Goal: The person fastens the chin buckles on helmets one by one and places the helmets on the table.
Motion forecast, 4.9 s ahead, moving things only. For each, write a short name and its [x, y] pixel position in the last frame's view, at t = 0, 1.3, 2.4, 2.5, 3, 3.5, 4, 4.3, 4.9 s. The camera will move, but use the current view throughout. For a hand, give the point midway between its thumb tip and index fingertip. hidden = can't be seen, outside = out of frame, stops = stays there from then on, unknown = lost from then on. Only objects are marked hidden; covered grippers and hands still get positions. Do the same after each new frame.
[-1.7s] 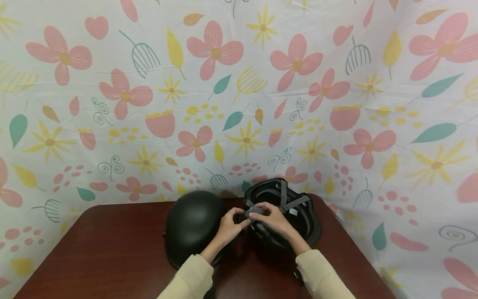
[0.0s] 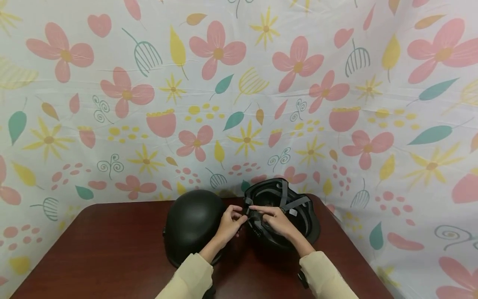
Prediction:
left hand: [253, 213] [251, 207] [251, 206] [252, 208] [255, 212] [255, 213] [257, 211] [260, 209] [263, 215]
right hand: [264, 210] [261, 207] [264, 204] [264, 204] [261, 210] [261, 212] [258, 211] [261, 210] [275, 209]

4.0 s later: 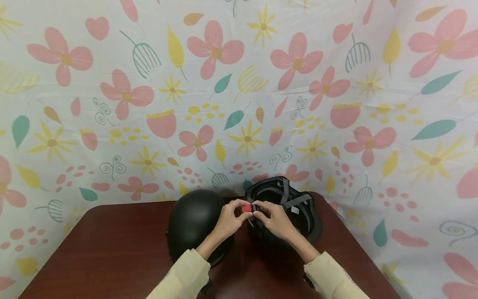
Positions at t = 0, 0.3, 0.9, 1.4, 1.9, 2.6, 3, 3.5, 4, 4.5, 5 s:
black helmet with red chin buckle: [283, 213] [284, 213] [283, 213] [283, 212] [282, 213] [282, 213] [277, 213] [269, 211] stops
left hand: [259, 209] [262, 208] [265, 214] [266, 218] [263, 216] [263, 213] [259, 209] [255, 205] stops
right hand: [259, 209] [263, 208] [277, 208] [286, 212] [307, 204] [317, 203] [311, 208] [304, 214] [300, 216] stops

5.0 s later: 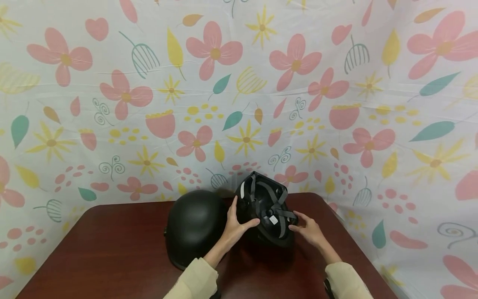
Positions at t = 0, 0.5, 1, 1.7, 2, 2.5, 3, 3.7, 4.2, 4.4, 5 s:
black helmet with red chin buckle: [265, 211] [261, 210] [260, 211] [262, 211] [263, 211] [263, 211] [263, 212] [260, 212] [253, 210] stops
right hand: [299, 220] [292, 228] [291, 230] [291, 219] [288, 210] [279, 194] [269, 194] [267, 193] [272, 191] [275, 190] [282, 193]

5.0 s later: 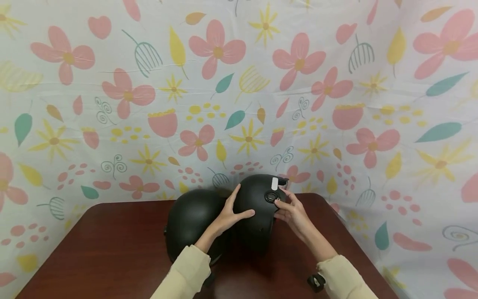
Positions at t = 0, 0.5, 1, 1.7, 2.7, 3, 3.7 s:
right hand: [284, 194] [285, 193] [290, 195] [295, 197] [295, 195] [287, 194] [284, 195]

